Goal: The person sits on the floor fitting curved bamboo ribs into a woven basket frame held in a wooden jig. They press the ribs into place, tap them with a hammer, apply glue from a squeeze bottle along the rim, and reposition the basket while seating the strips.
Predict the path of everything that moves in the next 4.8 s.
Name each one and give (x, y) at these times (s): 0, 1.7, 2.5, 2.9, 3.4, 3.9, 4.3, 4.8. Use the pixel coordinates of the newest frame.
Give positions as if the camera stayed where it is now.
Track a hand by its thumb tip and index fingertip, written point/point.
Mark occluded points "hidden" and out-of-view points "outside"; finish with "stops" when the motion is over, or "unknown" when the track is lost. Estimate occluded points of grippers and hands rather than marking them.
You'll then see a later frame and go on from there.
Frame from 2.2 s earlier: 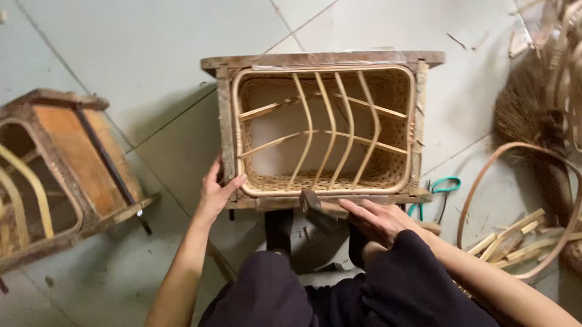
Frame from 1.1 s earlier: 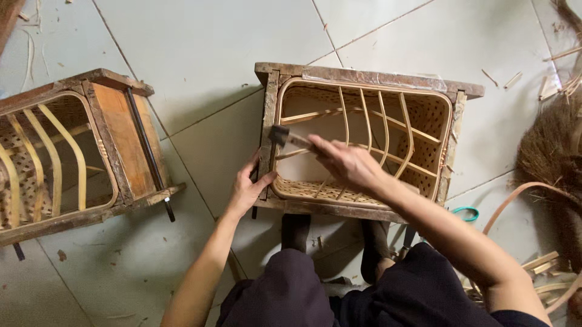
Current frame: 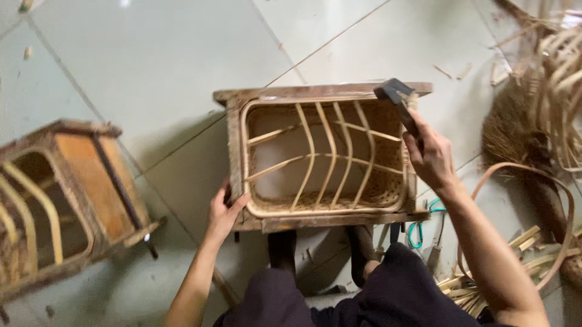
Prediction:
wooden jig with woven bamboo basket: (324, 156) (307, 129) (297, 135) (296, 135) (288, 145) (310, 101) (308, 139) (304, 155)
claw hammer with wooden handle: (409, 120) (420, 189) (418, 211) (418, 211) (418, 211) (418, 211) (418, 211) (418, 203)
left hand: (248, 195)/(236, 174) (238, 139)/(226, 121) (273, 207)/(290, 190) (243, 174)/(246, 161) (199, 149)/(201, 144) (182, 148)/(179, 143) (211, 160)/(205, 152) (216, 146)/(207, 139)
right hand: (405, 134)/(411, 109) (409, 193)/(428, 185) (408, 174)/(412, 159) (389, 148)/(387, 136) (372, 141)/(373, 128) (433, 110)/(439, 97) (399, 149)/(403, 136) (426, 167)/(445, 166)

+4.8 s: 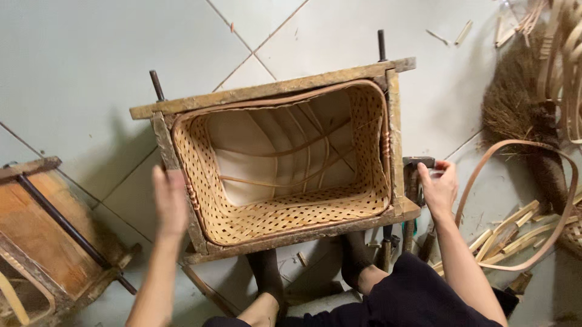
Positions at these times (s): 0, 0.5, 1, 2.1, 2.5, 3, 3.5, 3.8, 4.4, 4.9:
wooden jig with woven bamboo basket: (280, 163) (284, 160) (285, 161) (298, 153) (301, 151) (301, 147) (299, 147) (298, 147) (295, 151) (295, 155)
claw hammer with wooden handle: (412, 200) (442, 202) (452, 201) (302, 211) (286, 185) (245, 133) (284, 126) (292, 130) (338, 110) (375, 138)
left hand: (172, 174)/(162, 163) (191, 170)/(175, 162) (190, 170)/(170, 162) (190, 166)/(167, 159) (191, 162)/(171, 150) (192, 157)/(174, 149) (189, 159)/(175, 149) (191, 160)/(174, 150) (188, 158)/(178, 153) (189, 162)/(165, 155)
right hand: (419, 159)/(440, 154) (431, 162)/(450, 156) (483, 218)/(465, 214) (277, 225)/(286, 221) (250, 196)/(259, 189) (222, 142)/(231, 133) (261, 142)/(261, 122) (270, 133)/(274, 115) (307, 119)/(312, 103) (342, 124)/(350, 115)

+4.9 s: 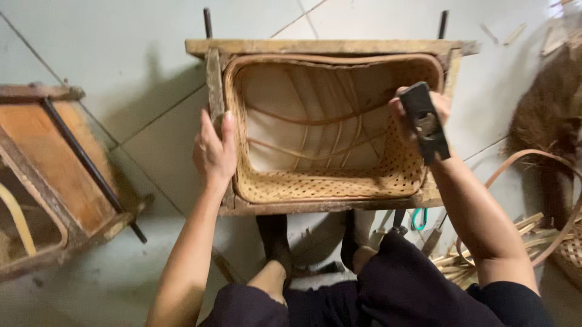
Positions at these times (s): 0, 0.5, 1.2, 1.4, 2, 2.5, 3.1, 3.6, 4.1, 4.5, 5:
wooden jig with woven bamboo basket: (332, 129) (319, 129) (325, 133) (333, 117) (320, 123) (322, 127) (317, 132) (314, 132) (320, 127) (320, 123) (326, 121)
claw hammer with wooden handle: (420, 123) (511, 109) (447, 153) stops
left hand: (229, 116)/(201, 108) (201, 127)/(201, 117) (219, 140)/(213, 117) (197, 136)/(190, 118) (191, 138)/(185, 124) (240, 71)/(247, 56) (296, 97)/(326, 68) (278, 233)/(272, 209) (273, 224)/(259, 205) (272, 224)/(257, 210) (236, 185)/(207, 160)
right hand: (390, 103)/(398, 96) (506, 97)/(520, 100) (418, 129)/(419, 125) (444, 135)/(446, 129) (429, 132)/(428, 122) (411, 134)/(409, 120) (423, 136)/(424, 120) (404, 178)/(422, 147) (369, 205)/(360, 192) (390, 199)/(374, 191) (384, 194)/(377, 183)

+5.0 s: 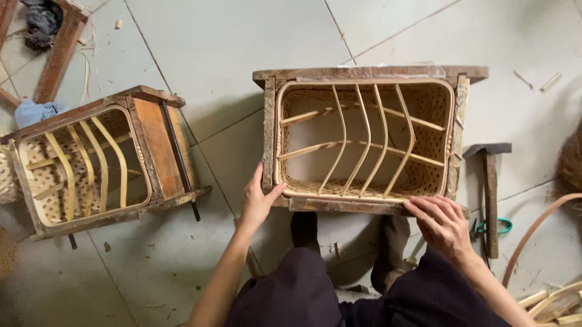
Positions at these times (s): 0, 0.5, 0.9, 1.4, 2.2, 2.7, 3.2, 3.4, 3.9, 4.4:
wooden jig with woven bamboo basket: (364, 140) (361, 141) (350, 145) (352, 145) (340, 150) (342, 94) (334, 96) (336, 98) (331, 99) (288, 108)
left hand: (281, 186)/(262, 163) (284, 184)/(266, 159) (378, 217)/(402, 207) (376, 226)/(398, 212) (279, 240)/(280, 231) (279, 106)/(263, 80) (287, 174)/(279, 154) (285, 170)/(281, 153) (277, 175)/(258, 151) (255, 175)/(246, 163)
right hand: (416, 214)/(408, 200) (427, 220)/(418, 205) (445, 225)/(441, 210) (448, 219)/(449, 206) (469, 95)/(481, 75) (437, 173)/(454, 170) (407, 200)/(422, 192) (405, 202)/(421, 193) (405, 205)/(418, 192) (417, 230)/(423, 222)

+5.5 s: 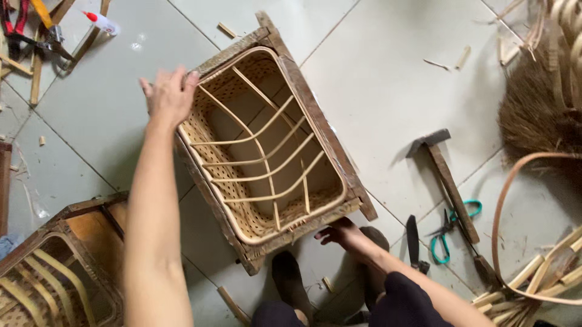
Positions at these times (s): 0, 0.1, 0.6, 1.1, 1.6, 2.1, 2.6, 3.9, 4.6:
wooden jig with woven bamboo basket: (262, 147) (258, 142) (307, 157) (295, 172) (297, 168) (285, 160) (292, 167) (283, 190) (283, 190)
claw hammer with wooden handle: (449, 183) (449, 183) (449, 183) (449, 183) (449, 183) (449, 183) (449, 183) (454, 178) (420, 214)
short flat bamboo stick: (234, 306) (234, 306) (234, 306) (234, 306) (234, 306) (234, 306) (234, 306) (178, 303) (336, 145)
left hand: (194, 71)/(181, 68) (195, 69)/(185, 77) (203, 161)/(201, 155) (207, 185)/(205, 179) (206, 182)/(205, 180) (187, 194)/(185, 194) (186, 224)/(185, 216) (204, 299)/(203, 298) (335, 139)/(341, 133)
right hand: (322, 221)/(316, 218) (326, 214)/(320, 213) (394, 144)/(391, 135) (396, 166)/(399, 147) (385, 153)/(388, 140) (405, 155)/(407, 143) (407, 161)/(405, 148) (456, 170)/(461, 159) (427, 221)/(423, 214)

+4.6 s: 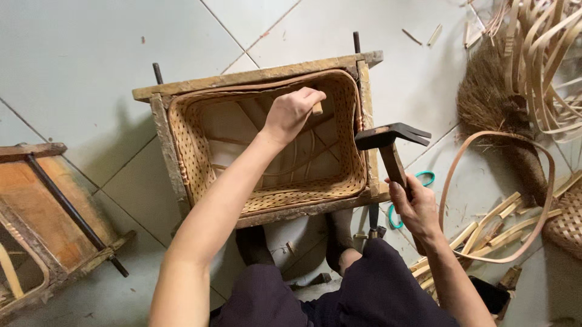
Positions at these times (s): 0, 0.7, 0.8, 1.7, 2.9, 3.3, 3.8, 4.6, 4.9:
wooden jig with woven bamboo basket: (266, 144) (266, 144) (266, 144) (266, 144) (282, 148) (276, 155) (267, 145) (263, 143) (268, 136)
claw hammer with wooden handle: (396, 168) (380, 136) (384, 140) (432, 139) (404, 170) stops
short flat bamboo stick: (316, 107) (331, 100) (324, 106) (279, 107) (194, 258) stops
left hand: (316, 102)/(322, 95) (326, 94)/(331, 97) (331, 97)/(334, 102) (291, 105)/(285, 116) (181, 165)/(175, 145) (150, 168)/(143, 158) (175, 164)/(167, 152) (186, 163)/(160, 134) (203, 202)/(190, 186)
right hand: (392, 184)/(389, 179) (380, 154)/(390, 136) (382, 159)/(392, 143) (416, 155)/(421, 141) (367, 129)/(370, 115) (383, 123)/(387, 108) (358, 130)/(358, 110) (351, 181)/(364, 141) (348, 188)/(328, 177)

